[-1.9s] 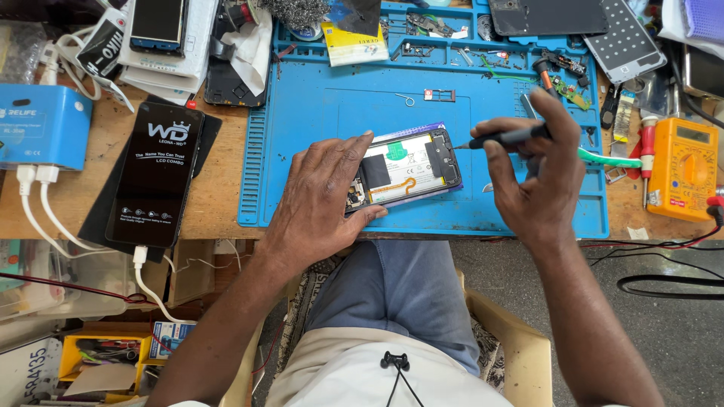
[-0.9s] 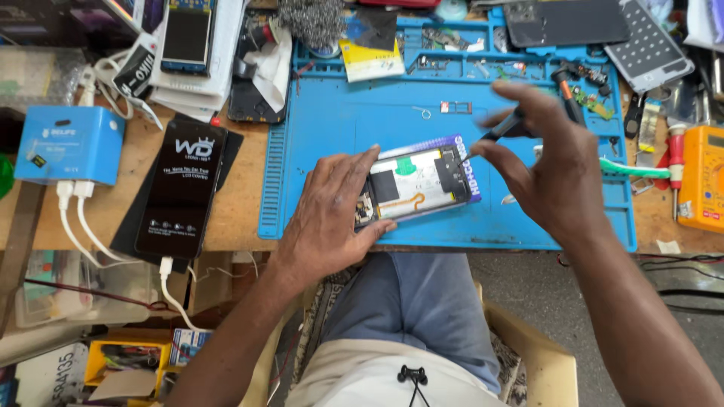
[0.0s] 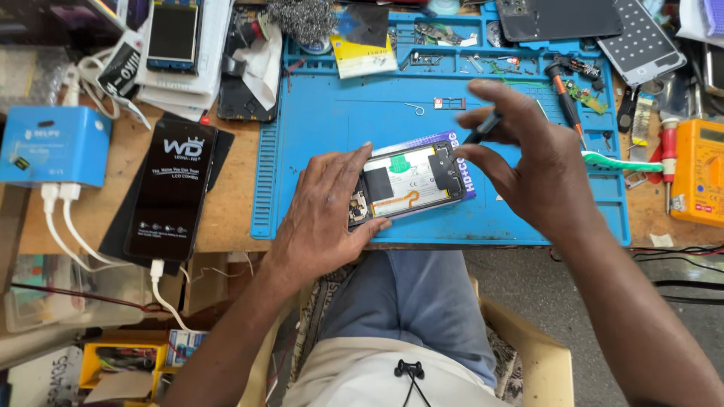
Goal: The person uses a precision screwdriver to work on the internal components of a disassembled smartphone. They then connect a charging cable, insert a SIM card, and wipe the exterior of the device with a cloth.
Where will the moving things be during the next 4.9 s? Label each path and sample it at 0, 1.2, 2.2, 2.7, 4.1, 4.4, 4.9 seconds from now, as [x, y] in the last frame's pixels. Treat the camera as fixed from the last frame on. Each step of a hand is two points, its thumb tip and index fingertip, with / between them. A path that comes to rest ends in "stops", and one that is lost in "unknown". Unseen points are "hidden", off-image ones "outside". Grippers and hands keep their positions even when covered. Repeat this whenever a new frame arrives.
black and silver precision screwdriver: [484, 127] [349, 108] [514, 85] [532, 115] [528, 110] stops
left hand: [385, 221]/[364, 137] [213, 149]/[216, 117] [374, 227]/[335, 135] [380, 226]/[353, 138] stops
right hand: [462, 129]/[496, 72] [345, 115]/[357, 64] [498, 89]/[570, 36] [524, 119]/[573, 86] [522, 115]/[568, 80] stops

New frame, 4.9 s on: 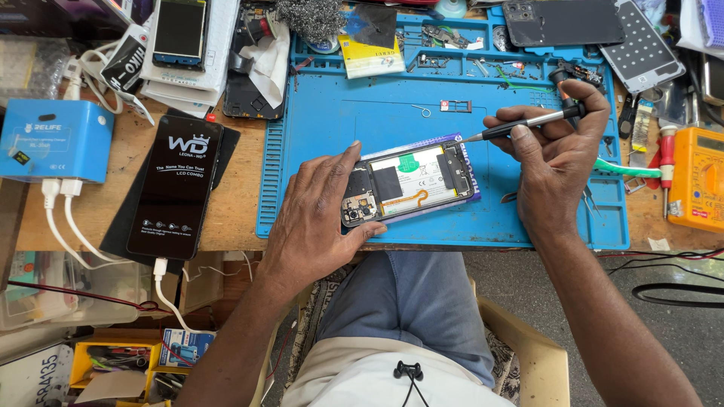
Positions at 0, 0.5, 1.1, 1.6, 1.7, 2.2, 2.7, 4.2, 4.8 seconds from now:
black and silver precision screwdriver: [523, 123] [523, 124] [522, 125] [516, 130] [505, 127] [481, 108] [486, 103] [481, 110] [343, 125]
left hand: [384, 236]/[351, 144] [385, 234]/[351, 143] [384, 235]/[350, 143] [385, 235]/[352, 144] [385, 235]/[352, 144] [382, 232]/[351, 143] [383, 231]/[349, 142] [381, 229]/[349, 140] [171, 202]/[173, 138]
right hand: [518, 127]/[563, 96] [519, 126]/[562, 96] [515, 130]/[561, 95] [499, 132]/[540, 100] [480, 132]/[519, 95] [457, 128]/[466, 74] [450, 119]/[471, 63] [458, 127]/[488, 66] [336, 128]/[352, 76]

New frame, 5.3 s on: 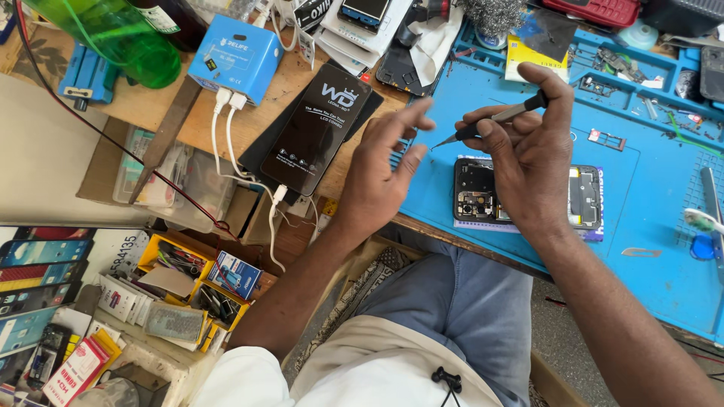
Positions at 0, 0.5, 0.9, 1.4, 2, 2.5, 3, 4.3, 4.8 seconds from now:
black and silver precision screwdriver: [493, 121] [514, 121] [524, 122] [533, 125] [558, 132] [700, 190] [689, 188] [679, 163] [676, 151]
left hand: [427, 151]/[426, 101] [438, 156]/[441, 99] [441, 161]/[444, 99] [441, 158]/[445, 101] [454, 156]/[458, 105] [472, 240]/[479, 139] [467, 241]/[472, 143] [468, 237]/[475, 137] [467, 233]/[473, 134]
right hand: [481, 121]/[523, 79] [507, 120]/[552, 79] [519, 120]/[567, 78] [529, 121]/[579, 81] [553, 128]/[610, 92] [702, 181]/outside [681, 188]/outside [631, 155]/[710, 106] [635, 145]/[711, 92]

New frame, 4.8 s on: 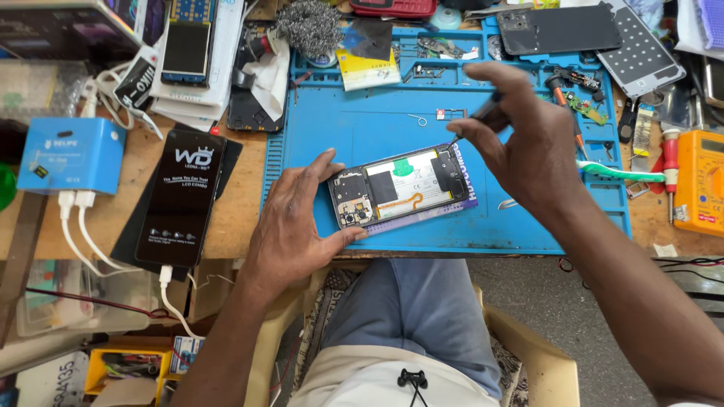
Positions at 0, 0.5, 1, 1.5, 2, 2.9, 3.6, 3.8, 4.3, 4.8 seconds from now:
black and silver precision screwdriver: [484, 113] [468, 120] [473, 115] [540, 70] [348, 141] [525, 144] [522, 159] [521, 159] [514, 157] [476, 128]
smartphone with its back cover off: [398, 188] [397, 191] [396, 189] [387, 178] [395, 183] [395, 183] [406, 185] stops
left hand: [359, 238]/[325, 147] [359, 235]/[324, 146] [360, 238]/[324, 147] [359, 230]/[316, 142] [214, 187]/[228, 130] [369, 242]/[329, 151] [373, 235]/[340, 151] stops
right hand: [457, 116]/[483, 58] [456, 141]/[457, 81] [458, 129]/[456, 77] [514, 96]/[560, 41] [338, 138]/[355, 96] [516, 143]/[572, 113] [516, 159]/[559, 137] [516, 159]/[559, 136] [511, 156]/[553, 126] [454, 142]/[467, 88]

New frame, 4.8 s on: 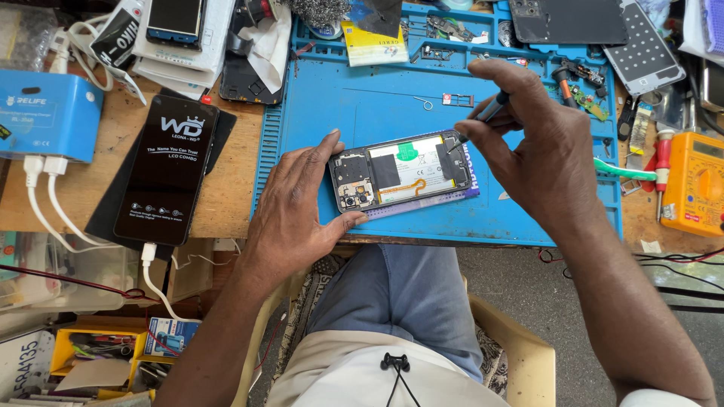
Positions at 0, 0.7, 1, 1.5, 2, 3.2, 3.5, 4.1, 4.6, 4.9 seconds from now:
right hand: [458, 128]/[479, 69] [461, 132]/[489, 71] [456, 137]/[451, 85] [465, 135]/[480, 80] [463, 137]/[469, 82] [465, 141]/[474, 84] [466, 137]/[472, 84] [471, 140]/[477, 86] [461, 126]/[495, 62] [457, 127]/[484, 64]

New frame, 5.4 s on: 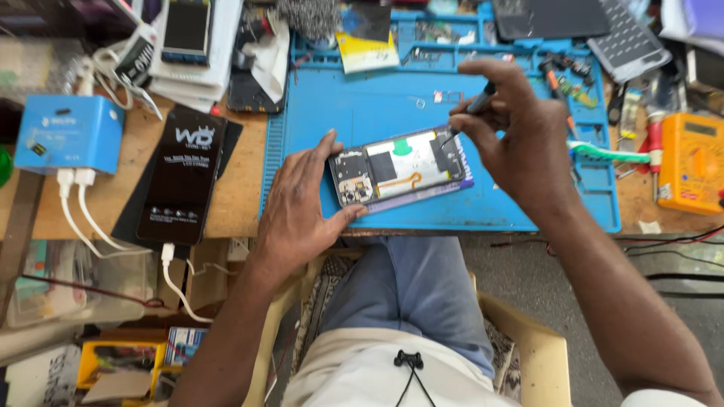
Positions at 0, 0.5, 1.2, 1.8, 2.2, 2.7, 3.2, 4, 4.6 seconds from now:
black and silver precision screwdriver: [475, 105] [510, 80] [505, 92] [500, 102] stops
smartphone with its back cover off: [397, 168] [397, 178] [440, 116] [425, 132] [495, 143] [359, 194] [231, 201] stops
white charging cable: [93, 251] [93, 251] [93, 251] [93, 251] [93, 251] [93, 251] [93, 251] [140, 290] hidden
left hand: [362, 214]/[328, 132] [361, 217]/[332, 126] [385, 98]/[354, 22] [385, 94]/[389, 69] [428, 144]/[431, 117] [325, 279]/[327, 254] [171, 285]/[171, 281] [192, 326]/[194, 323] outside
right hand: [455, 121]/[471, 72] [511, 104]/[510, 49] [472, 127]/[475, 101] [443, 143]/[459, 102] [479, 162]/[509, 116] [377, 195]/[379, 154] [197, 293]/[180, 274] [336, 311]/[320, 298] outside

